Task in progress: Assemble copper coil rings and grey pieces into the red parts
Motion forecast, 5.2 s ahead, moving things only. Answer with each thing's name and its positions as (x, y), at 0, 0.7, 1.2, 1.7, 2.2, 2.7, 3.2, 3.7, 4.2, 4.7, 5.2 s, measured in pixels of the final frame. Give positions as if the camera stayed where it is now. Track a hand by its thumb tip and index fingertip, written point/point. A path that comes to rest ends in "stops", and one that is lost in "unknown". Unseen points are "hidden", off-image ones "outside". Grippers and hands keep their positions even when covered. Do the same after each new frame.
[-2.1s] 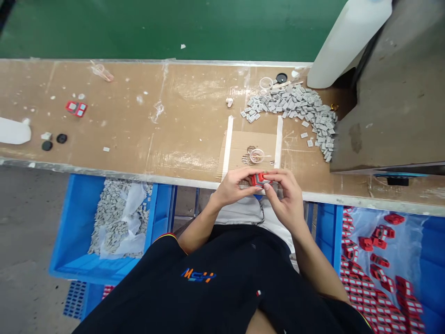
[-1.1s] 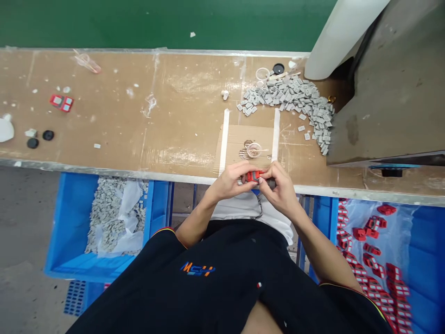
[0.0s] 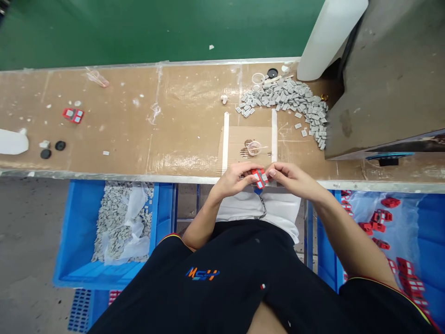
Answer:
red toy car shell: (259, 177) (431, 191) hidden hidden hidden hidden hidden hidden hidden hidden hidden
thin wooden glue stick: (260, 148) (260, 148) (260, 148) (260, 148) (260, 148) (260, 148) (262, 147) (263, 145) (275, 162) (271, 164) (269, 163)
right hand: (265, 173)/(267, 182) (436, 191)/(426, 198) outside outside (263, 176)/(266, 164) (268, 151)/(267, 140) (264, 152)/(259, 146) (270, 141)/(268, 144) (282, 162)/(281, 160) (276, 163)/(273, 163) (276, 163)/(274, 165)

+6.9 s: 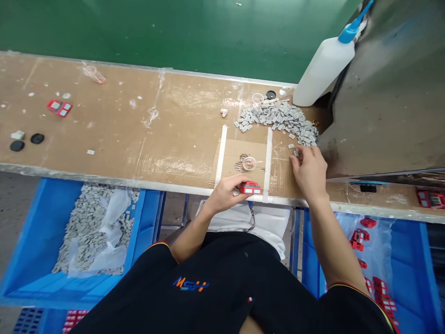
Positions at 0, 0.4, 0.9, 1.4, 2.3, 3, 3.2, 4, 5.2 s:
red toy car shell: (250, 188) (251, 189) (253, 190) (252, 192) (255, 190) (253, 186) (255, 184) (258, 194) hidden
small grey plastic piece: (297, 154) (291, 155) (257, 185) hidden hidden hidden hidden hidden hidden
left hand: (252, 192)/(254, 185) (248, 191)/(256, 176) (250, 191)/(256, 183) (248, 190)/(256, 185) (254, 199)/(256, 189) (252, 192)/(254, 181) (254, 195)/(256, 179) (256, 204)/(259, 186) (257, 193)/(253, 188)
right hand: (295, 156)/(293, 151) (290, 158)/(284, 159) (257, 184)/(260, 187) (257, 185)/(258, 192) (253, 196)/(258, 182) (253, 192)/(253, 182) (257, 192)/(256, 181) (264, 202)/(260, 202) unknown

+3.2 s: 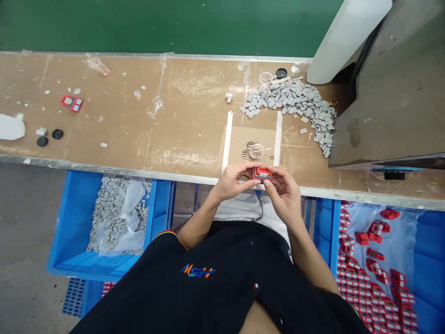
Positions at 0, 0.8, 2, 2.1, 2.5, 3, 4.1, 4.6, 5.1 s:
red toy car shell: (262, 173) (266, 183) hidden hidden hidden hidden hidden hidden hidden
red toy car shell: hidden hidden hidden hidden (269, 189) (257, 178) stops
thin wooden glue stick: (263, 149) (263, 149) (263, 149) (263, 149) (263, 149) (263, 149) (270, 170) stops
left hand: (261, 183)/(264, 167) (264, 193)/(267, 174) (264, 182)/(261, 177) (263, 181)/(262, 178) (267, 201)/(272, 172) (257, 179)/(260, 174) (263, 182)/(262, 175) stops
right hand: (264, 181)/(264, 169) (272, 191)/(267, 191) unknown

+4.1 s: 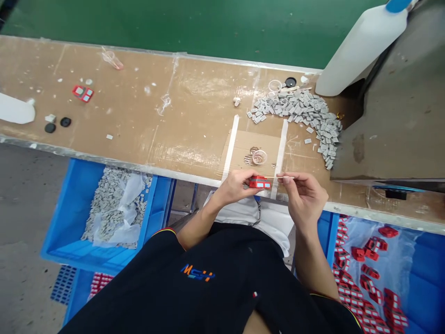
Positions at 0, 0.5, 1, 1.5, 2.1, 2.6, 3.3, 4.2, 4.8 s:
red toy car shell: (261, 183) (260, 184) (258, 183) (257, 185) (263, 193) (271, 230) (275, 231) (260, 203) (314, 227)
thin wooden glue stick: (272, 177) (270, 179) (270, 177) (266, 160) (266, 160) (266, 160) (266, 160) (266, 160) hidden
left hand: (263, 188)/(263, 181) (262, 188)/(263, 182) (262, 189)/(263, 181) (260, 191)/(261, 181) (262, 199)/(272, 181) (271, 237)/(275, 219) (280, 237)/(282, 226) (252, 206)/(255, 207) (307, 239)/(311, 214)
right hand: (284, 178)/(283, 177) (277, 180)/(275, 180) (282, 179)/(281, 177) (284, 153)/(281, 145) (305, 134)/(298, 139) (284, 241)/(284, 227) (288, 231)/(286, 239) (259, 214)/(269, 191) (314, 244)/(316, 225)

